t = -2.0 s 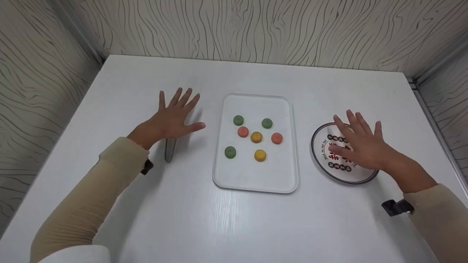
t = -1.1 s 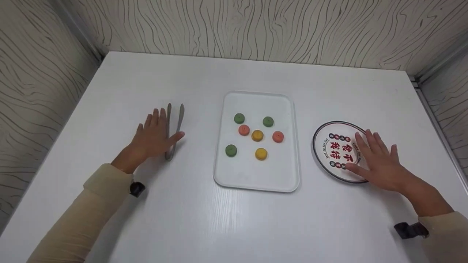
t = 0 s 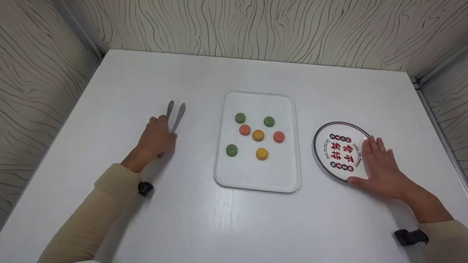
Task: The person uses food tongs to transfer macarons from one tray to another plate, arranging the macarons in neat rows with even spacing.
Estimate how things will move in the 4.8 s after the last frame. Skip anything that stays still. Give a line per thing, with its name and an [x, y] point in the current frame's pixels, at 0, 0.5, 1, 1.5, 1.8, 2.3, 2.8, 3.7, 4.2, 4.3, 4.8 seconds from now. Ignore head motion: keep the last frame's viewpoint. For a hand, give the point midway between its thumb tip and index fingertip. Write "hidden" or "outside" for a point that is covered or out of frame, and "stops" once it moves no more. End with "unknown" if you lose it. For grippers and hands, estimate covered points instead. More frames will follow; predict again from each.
metal food tongs: [170, 129] [166, 125] [162, 118] [167, 113] [173, 112] [183, 110] [196, 111] [207, 113] [210, 115] stops
left hand: [176, 133] [171, 131] [170, 125] [178, 120] [182, 117] [191, 116] [205, 118] [216, 121] [217, 122] stops

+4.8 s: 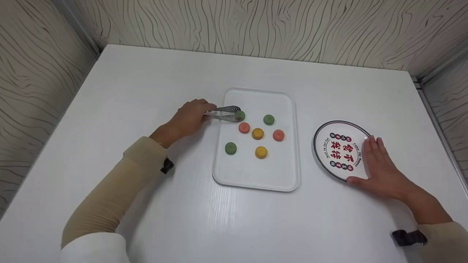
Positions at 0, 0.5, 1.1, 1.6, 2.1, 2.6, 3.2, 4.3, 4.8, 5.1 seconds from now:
metal food tongs: [211, 112] [212, 112] [212, 111] [214, 110] [222, 107] [233, 106] [255, 106] [288, 109] [301, 113] [309, 115]
green macaron: [240, 115] [239, 115] [240, 115] [242, 114] [250, 112] [262, 112] [284, 114] [317, 118] [329, 122] [337, 124]
left hand: [219, 120] [219, 120] [219, 120] [221, 118] [229, 116] [240, 115] [261, 116] [292, 118] [304, 121] [313, 123]

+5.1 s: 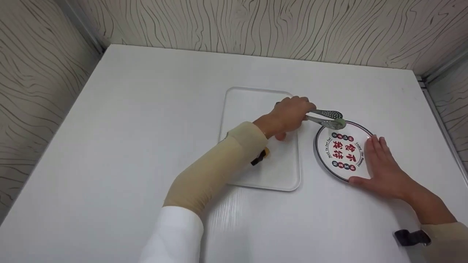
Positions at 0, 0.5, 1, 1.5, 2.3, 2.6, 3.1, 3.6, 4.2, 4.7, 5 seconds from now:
metal food tongs: [311, 114] [325, 119] [332, 122] [333, 124] [335, 127] [336, 127] [335, 127] [334, 126] [336, 124] [338, 123] [333, 119]
green macaron: [339, 123] [353, 128] [358, 131] [357, 133] [360, 137] stops
left hand: [315, 123] [330, 126] [336, 129] [337, 132] [340, 135] [340, 135] [340, 135] [340, 134] [341, 130] [343, 128] [339, 126]

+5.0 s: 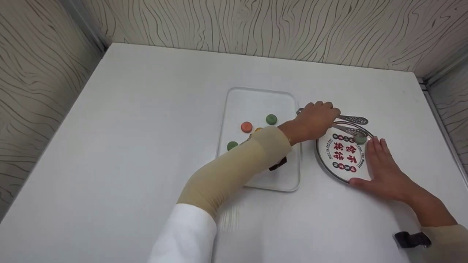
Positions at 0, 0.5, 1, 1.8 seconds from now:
metal food tongs: [334, 121] [328, 118] [315, 114] [293, 108]
left hand: [340, 127] [334, 125] [321, 121] [299, 116]

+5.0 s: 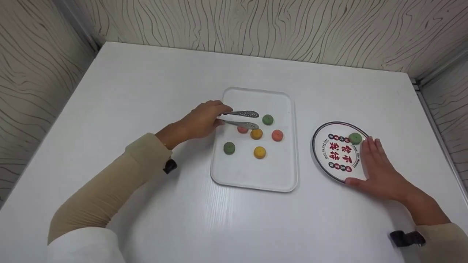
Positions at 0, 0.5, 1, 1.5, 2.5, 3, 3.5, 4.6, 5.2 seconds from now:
metal food tongs: [225, 117] [217, 118] [214, 119] [213, 121] [213, 121] [214, 121] [214, 121] [219, 116] [232, 107]
pink macaron: [243, 128] [243, 128] [243, 128] [243, 128] [244, 127] [244, 127] [245, 127] [251, 121] [265, 113]
left hand: [233, 125] [225, 126] [222, 127] [221, 129] [221, 129] [221, 130] [222, 129] [227, 125] [239, 117]

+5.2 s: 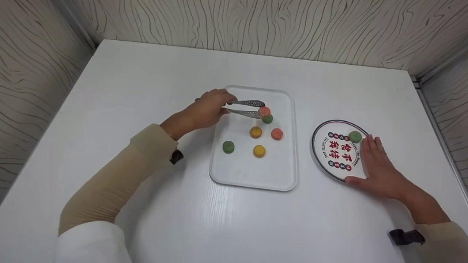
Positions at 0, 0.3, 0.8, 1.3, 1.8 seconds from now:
metal food tongs: [231, 106] [238, 105] [252, 104] [267, 103] [277, 106]
pink macaron: [264, 112] [271, 110] [285, 110] [300, 111] [309, 114]
left hand: [238, 115] [245, 114] [259, 112] [274, 112] [284, 116]

